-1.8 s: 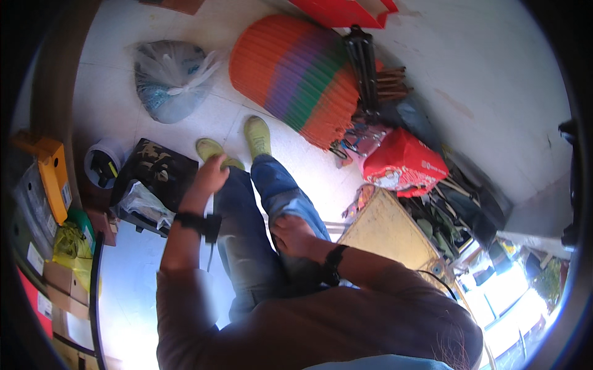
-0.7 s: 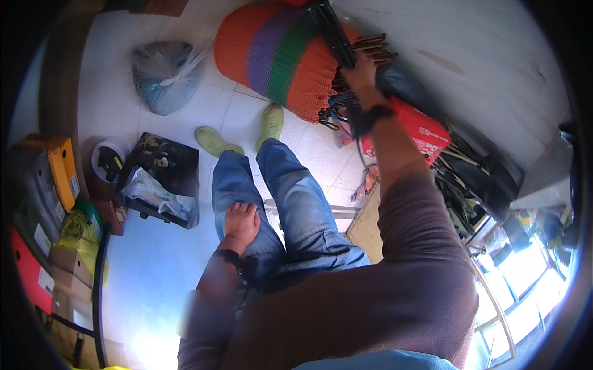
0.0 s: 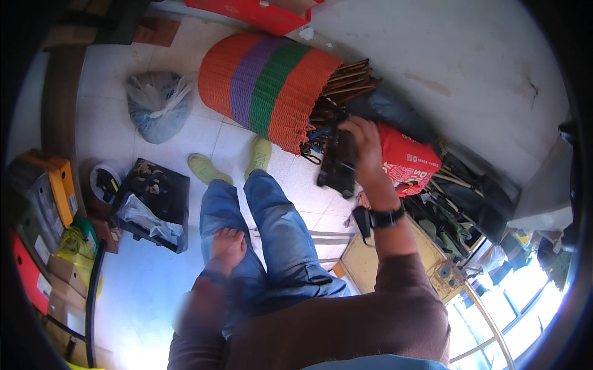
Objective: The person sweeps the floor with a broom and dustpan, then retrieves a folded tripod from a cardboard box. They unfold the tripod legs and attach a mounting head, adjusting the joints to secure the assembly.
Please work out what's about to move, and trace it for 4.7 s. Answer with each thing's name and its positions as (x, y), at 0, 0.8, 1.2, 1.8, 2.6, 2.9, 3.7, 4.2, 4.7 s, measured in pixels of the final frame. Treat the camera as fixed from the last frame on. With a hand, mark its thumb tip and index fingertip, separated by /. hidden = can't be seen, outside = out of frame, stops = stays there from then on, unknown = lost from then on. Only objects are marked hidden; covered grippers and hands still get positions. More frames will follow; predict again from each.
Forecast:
black folded tripod: (339, 155) (427, 155) (453, 210) (245, 143) (204, 179) (209, 162) (195, 189) (178, 258) (152, 329)
black phone clamp mounting head: hidden hidden hidden hidden hidden hidden (321, 210) (359, 268) outside
left hand: (243, 240)/(242, 236) (241, 239)/(239, 235) (236, 235)/(236, 229) (255, 208)/(239, 190) (191, 174)/(182, 164) (196, 154)/(191, 145) (171, 188)/(165, 173) (145, 271)/(140, 247) (132, 362)/(119, 344)
right hand: (344, 143)/(344, 125) (409, 150)/(427, 138) (462, 211)/(476, 196) (284, 237)/(288, 205) (352, 138)/(351, 133) (348, 140)/(347, 134) (325, 214)/(319, 199) (365, 276)/(358, 252) outside/(408, 364)

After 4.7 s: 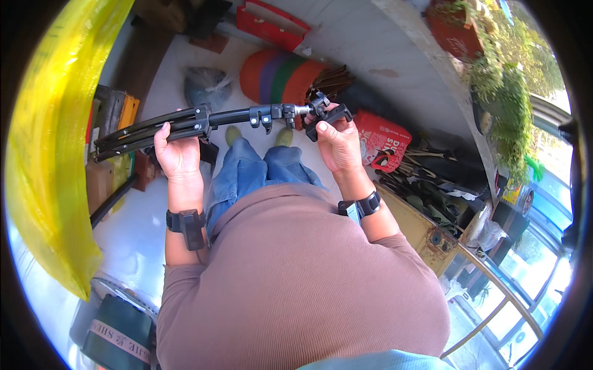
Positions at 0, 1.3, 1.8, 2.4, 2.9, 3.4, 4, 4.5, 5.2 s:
black folded tripod: (190, 123) (160, 137) (79, 94) (71, 90) stops
black phone clamp mounting head: (325, 114) (386, 148) (226, 94) (211, 77) (213, 102) (228, 96) (216, 95) (214, 61) (213, 58)
left hand: (166, 126)/(168, 116) (169, 140)/(196, 101) (50, 100)/(63, 82) (142, 120)/(124, 92) (159, 92)/(166, 61) (174, 86)/(181, 49) (178, 85)/(187, 57) (178, 85)/(191, 43) (186, 79)/(200, 43)
right hand: (318, 128)/(328, 110) (396, 162)/(392, 126) (203, 107)/(208, 85) (182, 93)/(194, 68) (217, 116)/(220, 77) (227, 112)/(234, 62) (214, 107)/(225, 75) (213, 72)/(224, 80) (228, 65)/(221, 86)

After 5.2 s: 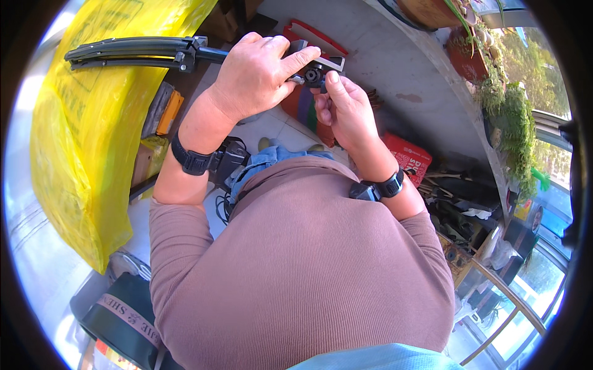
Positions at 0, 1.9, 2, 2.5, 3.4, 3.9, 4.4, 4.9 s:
black folded tripod: (176, 52) (168, 51) (168, 51) (166, 50) (161, 51) (158, 54) stops
black phone clamp mounting head: (317, 66) (312, 90) (309, 91) (301, 71) (322, 57) (309, 54) (304, 60) (303, 65)
left hand: (291, 76)/(319, 52) (287, 72)/(289, 66) (286, 71)/(289, 63) (278, 67)/(287, 56) (282, 69)/(290, 56) (283, 73)/(289, 57) (280, 83)/(291, 60) (276, 84)/(289, 64)
right hand: (331, 74)/(317, 89) (318, 80)/(309, 70) (318, 83)/(310, 68) (315, 73)/(317, 72) (311, 75)/(314, 84) (312, 66)/(314, 86) (309, 67)/(309, 90) (307, 69)/(306, 95)

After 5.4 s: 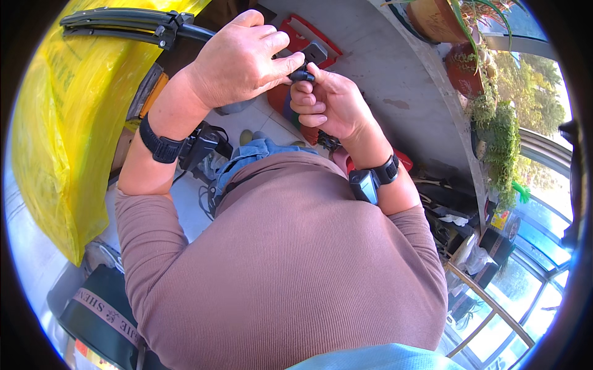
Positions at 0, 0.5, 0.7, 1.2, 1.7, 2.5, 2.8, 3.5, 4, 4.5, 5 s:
black folded tripod: (163, 27) (161, 27) (162, 26) (161, 27) (160, 29) (161, 29) (156, 34) (135, 52) (158, 55) outside outside
black phone clamp mounting head: (310, 58) (307, 63) (303, 69) (291, 98) (300, 95) (294, 99) (292, 100) (292, 112) (333, 116) (370, 99) (377, 82)
left hand: (285, 73)/(298, 57) (286, 72)/(300, 57) (287, 71)/(303, 56) (277, 78)/(297, 49) (274, 77)/(287, 57) (222, 66)/(203, 55) (176, 33)/(185, 29) (185, 16)/(183, 54) (221, 7)/(216, 53) outside outside
right hand: (315, 62)/(310, 88) (311, 66)/(307, 78) (306, 75)/(309, 74) (305, 76)/(302, 76) (309, 68)/(303, 65) (291, 72)/(286, 74) (289, 72)/(284, 76) (304, 85)/(290, 81) (357, 103)/(329, 89) (372, 102)/(351, 95) (377, 95)/(364, 97)

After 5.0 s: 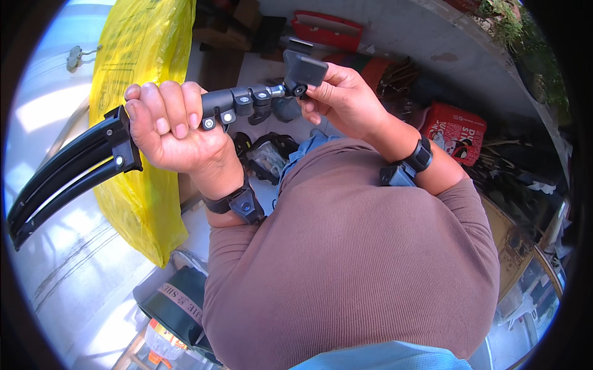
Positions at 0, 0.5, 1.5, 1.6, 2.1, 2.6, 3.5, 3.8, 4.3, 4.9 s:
black folded tripod: (115, 143) (117, 151) (121, 158) (120, 157) (118, 155) (119, 160) (117, 163) (117, 158) (121, 145) (121, 146)
black phone clamp mounting head: (302, 69) (283, 61) (269, 85) (274, 80) (286, 73) (291, 70) (282, 72) (281, 77) (310, 124) (298, 115)
left hand: (129, 106)/(136, 100) (130, 107)/(144, 112) (131, 118)/(142, 116) (129, 119)/(138, 118) (126, 115)/(138, 122) (129, 118)/(144, 129) (125, 119)/(143, 136) (125, 115)/(145, 136) (131, 112)/(137, 111) (135, 111)/(141, 110)
right hand: (307, 84)/(299, 92) (302, 75)/(299, 85) (301, 90)/(289, 83) (303, 89)/(293, 79) (314, 96)/(304, 88) (319, 100)/(299, 89) (304, 94)/(295, 71) (305, 90)/(297, 75) (308, 126)/(294, 105) (294, 104)/(296, 92)

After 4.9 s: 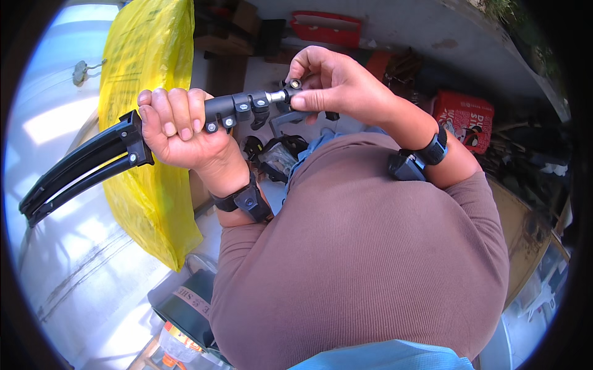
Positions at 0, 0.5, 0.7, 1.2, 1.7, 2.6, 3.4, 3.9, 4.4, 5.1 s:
black folded tripod: (128, 142) (129, 140) (127, 146) (124, 158) (130, 150) (125, 154) (124, 133) (113, 146) (117, 135) (122, 128)
black phone clamp mounting head: (297, 105) (312, 98) (295, 74) (284, 104) (292, 119) (299, 111) (301, 79) (281, 88) (307, 100) (301, 78)
left hand: (140, 109)/(145, 107) (144, 109)/(146, 107) (136, 112)/(140, 113) (134, 119)/(141, 124) (138, 113)/(148, 128) (134, 117)/(147, 136) (136, 94)/(150, 119) (128, 101)/(140, 119) (136, 100)/(140, 103) (133, 95)/(138, 106)
right hand: (292, 93)/(294, 83) (323, 58)/(291, 90) (344, 43)/(287, 93) (347, 65)/(301, 29) (293, 115)/(271, 85) (302, 102)/(284, 101) (299, 113)/(291, 48) (288, 101)/(278, 45) (288, 77)/(272, 96) (297, 105)/(292, 81)

